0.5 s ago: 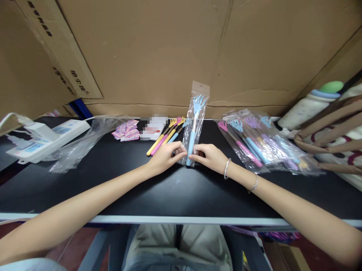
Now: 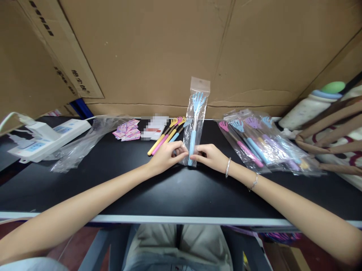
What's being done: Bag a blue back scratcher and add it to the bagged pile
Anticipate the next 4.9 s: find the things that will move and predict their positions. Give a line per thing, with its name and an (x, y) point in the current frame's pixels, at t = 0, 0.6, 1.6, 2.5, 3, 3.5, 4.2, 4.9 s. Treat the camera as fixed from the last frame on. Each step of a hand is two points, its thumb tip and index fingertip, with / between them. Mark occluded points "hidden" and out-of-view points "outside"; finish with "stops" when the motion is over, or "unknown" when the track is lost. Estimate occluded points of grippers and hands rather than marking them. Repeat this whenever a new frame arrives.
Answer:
blue back scratcher in clear plastic bag: (195, 124) (195, 122) (190, 124) (251, 111) (283, 126) (270, 137) stops
left hand: (189, 154)/(185, 156) (190, 153)/(185, 156) (191, 153)/(186, 154) (186, 157)/(189, 160) (185, 158)/(189, 159) (186, 158)/(190, 160) stops
right hand: (188, 157)/(199, 160) (189, 157)/(194, 160) (189, 155)/(192, 145) (257, 134)/(249, 130) (294, 140)/(283, 135) (293, 144)/(283, 136) (201, 151)/(197, 152) (195, 155)/(190, 159)

